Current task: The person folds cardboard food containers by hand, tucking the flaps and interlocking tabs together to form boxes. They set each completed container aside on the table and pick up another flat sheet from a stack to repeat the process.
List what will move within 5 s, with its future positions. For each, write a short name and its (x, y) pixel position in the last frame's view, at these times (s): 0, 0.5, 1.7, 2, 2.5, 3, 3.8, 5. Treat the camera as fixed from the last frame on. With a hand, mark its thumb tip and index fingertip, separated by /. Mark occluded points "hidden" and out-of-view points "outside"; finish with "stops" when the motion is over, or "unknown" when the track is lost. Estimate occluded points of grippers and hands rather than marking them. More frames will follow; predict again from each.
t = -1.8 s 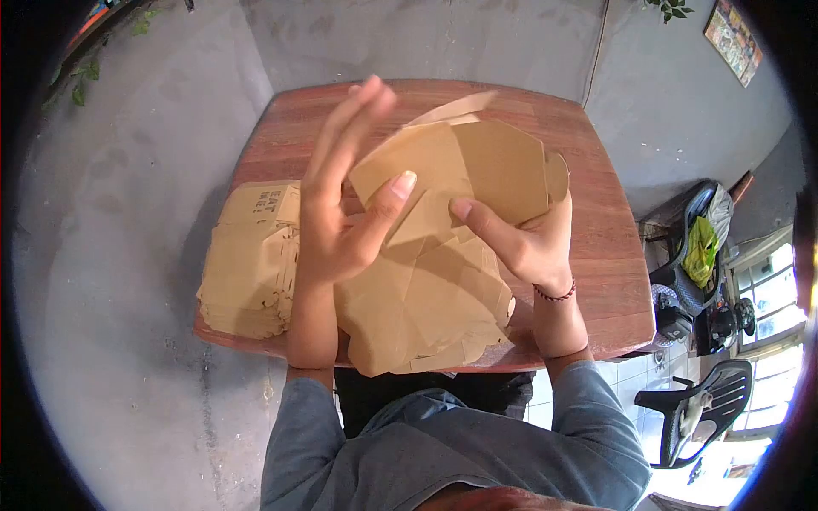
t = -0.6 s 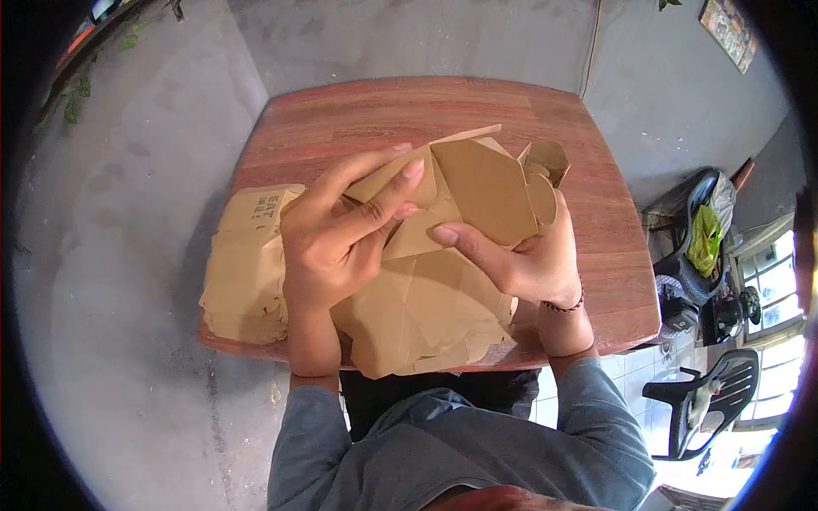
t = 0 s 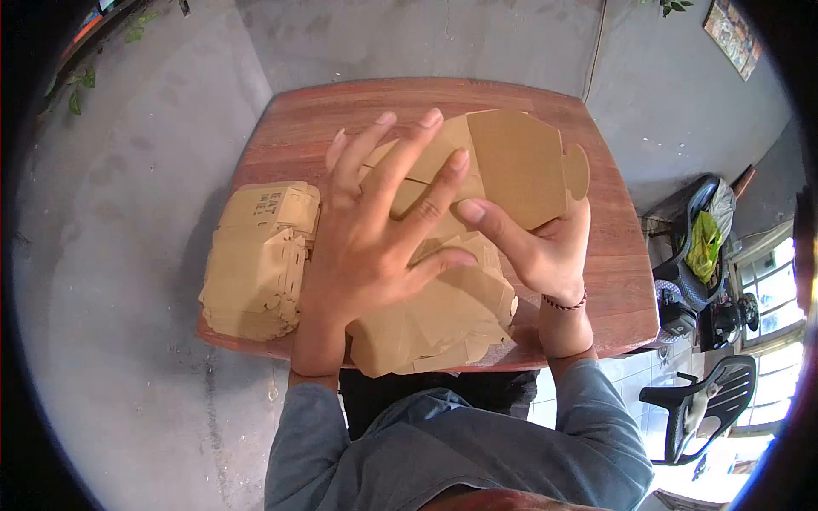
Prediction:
brown cardboard food container: (470, 176) (475, 207) (480, 247) (478, 238) (485, 237) (487, 222) (495, 216) (410, 152)
left hand: (464, 250)/(464, 160) (471, 296)/(465, 194) (474, 333)/(455, 218) (464, 321)/(449, 200) (478, 312)/(469, 214) (486, 295)/(478, 216) (495, 307)/(494, 199) (368, 292)/(308, 116)
right hand: (465, 210)/(477, 172) (657, 267)/(533, 171) (653, 202)/(561, 180) (662, 208)/(557, 195) (670, 222)/(565, 190) (637, 285)/(520, 212) (559, 332)/(496, 227) (645, 366)/(618, 149)

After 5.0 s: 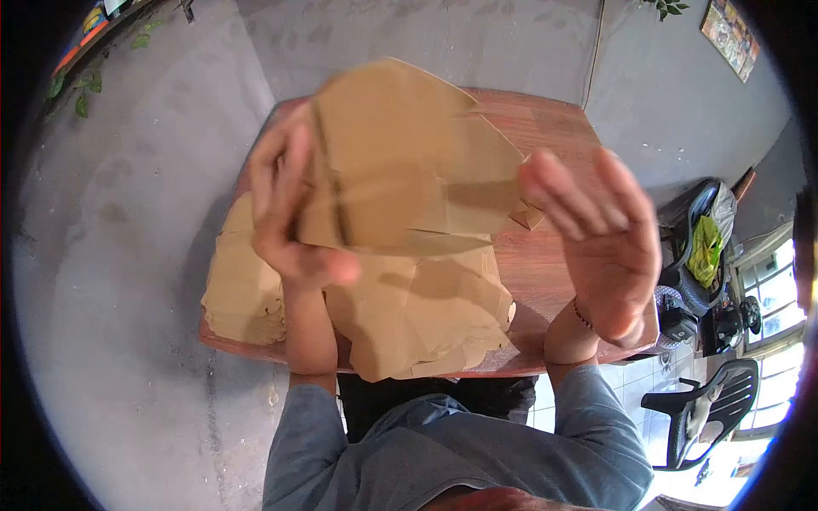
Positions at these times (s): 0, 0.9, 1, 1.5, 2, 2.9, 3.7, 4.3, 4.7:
brown cardboard food container: (403, 164) (417, 154) (455, 134) (588, 134) (578, 143) (550, 179) (541, 192) (540, 194) (544, 185)
left hand: (364, 294)/(309, 130) (235, 241)/(273, 145) (242, 185)/(296, 133) (505, 240)/(507, 193) (520, 197)/(537, 176) (522, 216)/(491, 159) (522, 222)/(503, 182) (521, 221)/(500, 179) (520, 201)/(501, 164)
right hand: (629, 365)/(598, 157) (433, 255)/(472, 125) (460, 231)/(490, 126) (597, 165)/(597, 129) (579, 173)/(576, 144) (563, 191)/(563, 147) (510, 139)/(519, 130) (499, 155)/(517, 137) (524, 136)/(532, 110)

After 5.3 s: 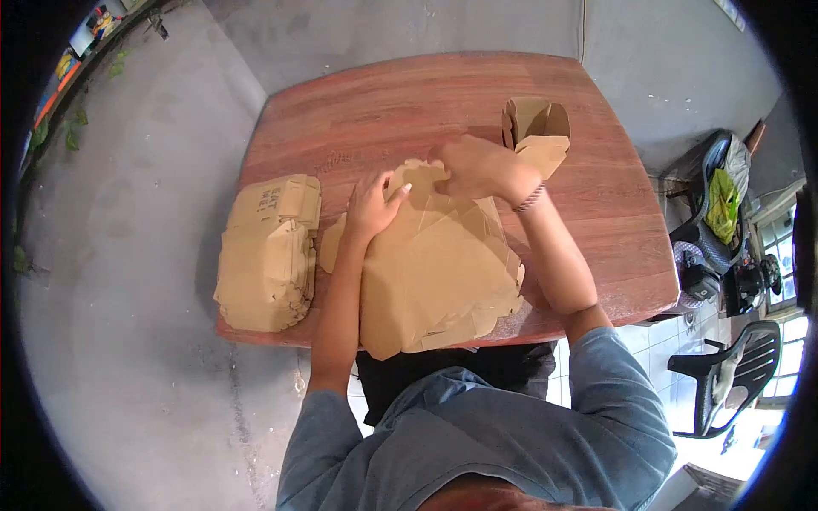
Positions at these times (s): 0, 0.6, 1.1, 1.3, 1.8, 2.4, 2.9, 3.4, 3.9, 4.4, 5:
brown cardboard food container: (422, 253) (406, 222) (395, 106) (345, 105) (367, 114) (381, 142) (373, 163) (390, 186) (398, 192) stops
left hand: (404, 184)/(390, 176) (339, 165)/(327, 152) (355, 182)/(346, 164) (331, 167)/(332, 171) (320, 167)/(315, 161) (400, 193)/(358, 157) (397, 197)/(389, 176) (370, 198)/(376, 188) (388, 216)/(391, 194) (384, 208)/(391, 195) (379, 205)/(386, 189)
right hand: (440, 188)/(443, 169) (401, 164)/(395, 147) (473, 64)/(446, 67) (467, 65)/(437, 86) (445, 110)/(454, 120) (439, 95)/(435, 101) (401, 158)/(397, 136) (407, 188)/(391, 170) (409, 192)/(400, 166) (417, 192)/(414, 167) (414, 190)/(406, 164)

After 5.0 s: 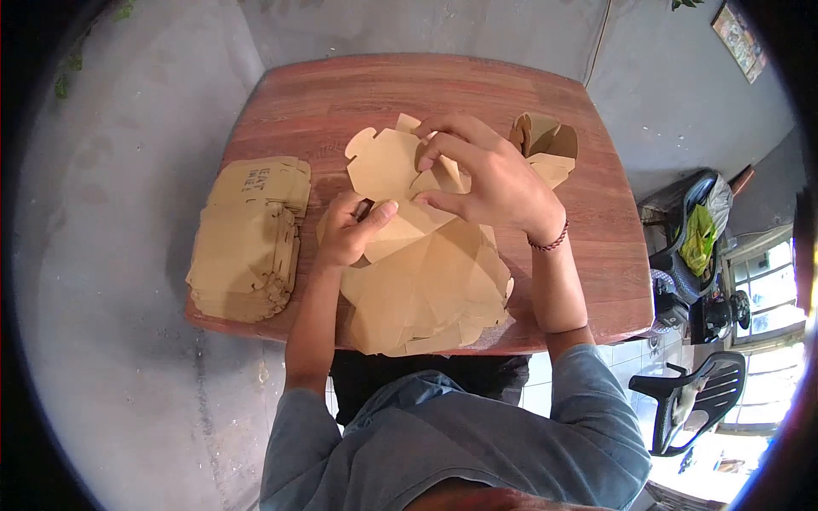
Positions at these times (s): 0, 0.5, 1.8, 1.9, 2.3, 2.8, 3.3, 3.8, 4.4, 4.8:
brown cardboard food container: (404, 189) (415, 203) (361, 137) (353, 145) (347, 139) (353, 138) (401, 162) (414, 172) (414, 174) (424, 166)
left hand: (393, 203)/(402, 187) (392, 220)/(402, 205) (337, 209)/(335, 151) (340, 215)/(338, 155) (353, 203)/(342, 162) (360, 194)/(353, 163) (387, 196)/(338, 147) (387, 194)/(378, 163) (378, 191)/(380, 166) (405, 206)/(400, 162)
right hand: (434, 193)/(433, 164) (444, 214)/(422, 173) (402, 198)/(402, 171) (399, 206)/(397, 180) (394, 210)/(392, 185) (384, 189)/(386, 162) (411, 191)/(429, 183) (418, 207)/(439, 190) (416, 212)/(429, 191) (411, 210)/(410, 174)

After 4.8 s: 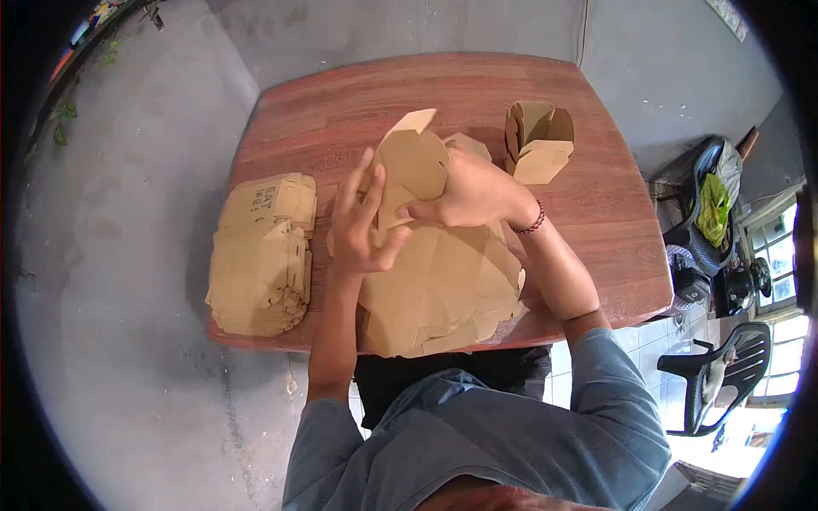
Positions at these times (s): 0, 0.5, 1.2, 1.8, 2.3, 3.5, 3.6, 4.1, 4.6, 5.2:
brown cardboard food container: (414, 169) (397, 181) (413, 200) (412, 185) (399, 199) (417, 194) (421, 196) (409, 188) (421, 177) (412, 171)
left hand: (401, 210)/(389, 168) (406, 248)/(348, 184) (418, 272)/(372, 212) (392, 261)/(345, 172) (309, 195)/(361, 169) (339, 197)/(397, 180) (346, 200)/(392, 177) (331, 196)/(369, 179) (348, 196)/(390, 183) (349, 191)/(401, 173)
right hand: (407, 213)/(402, 178) (429, 230)/(397, 210) (423, 173)/(394, 196) (400, 208)/(378, 191) (387, 224)/(375, 205) (411, 213)/(404, 194) (408, 209)/(402, 193) (390, 231)/(384, 223) (407, 219)/(411, 219) (404, 212)/(397, 204)

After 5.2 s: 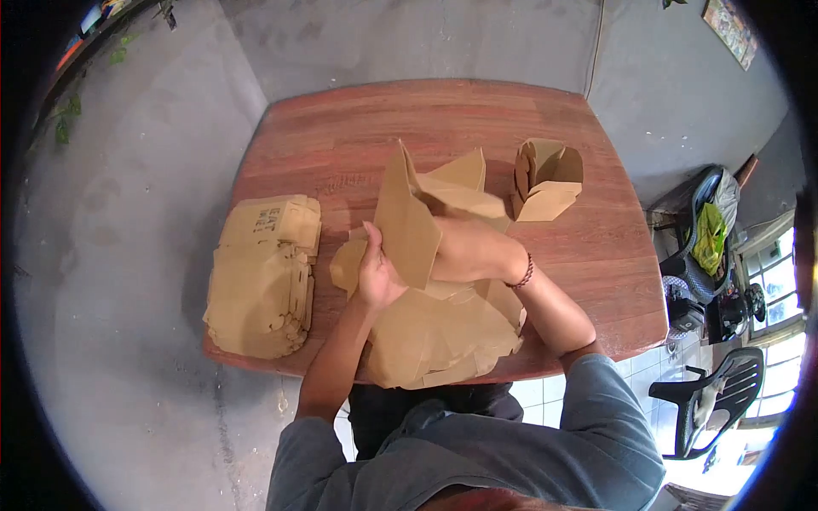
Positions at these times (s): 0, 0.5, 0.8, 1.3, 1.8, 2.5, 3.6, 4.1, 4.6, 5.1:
brown cardboard food container: (426, 211) (417, 211) (419, 213) (412, 216) (374, 205) (387, 255) (384, 208) (373, 207) (378, 205) (385, 208)
left hand: (360, 226)/(414, 212) (344, 225)/(403, 203) (347, 223)/(403, 206) (338, 223)/(386, 217) (320, 214)/(343, 193) (330, 216)/(353, 202) (352, 225)/(366, 197) (357, 226)/(365, 194) (359, 225)/(363, 193) (362, 230)/(371, 200)
right hand: (417, 254)/(409, 244) (404, 258)/(395, 242) (403, 253)/(398, 250) (389, 261)/(395, 258) (402, 272)/(398, 261) (424, 242)/(413, 223) (414, 224)/(422, 214) (416, 232)/(391, 213) (418, 241)/(397, 214) (421, 233)/(403, 213)

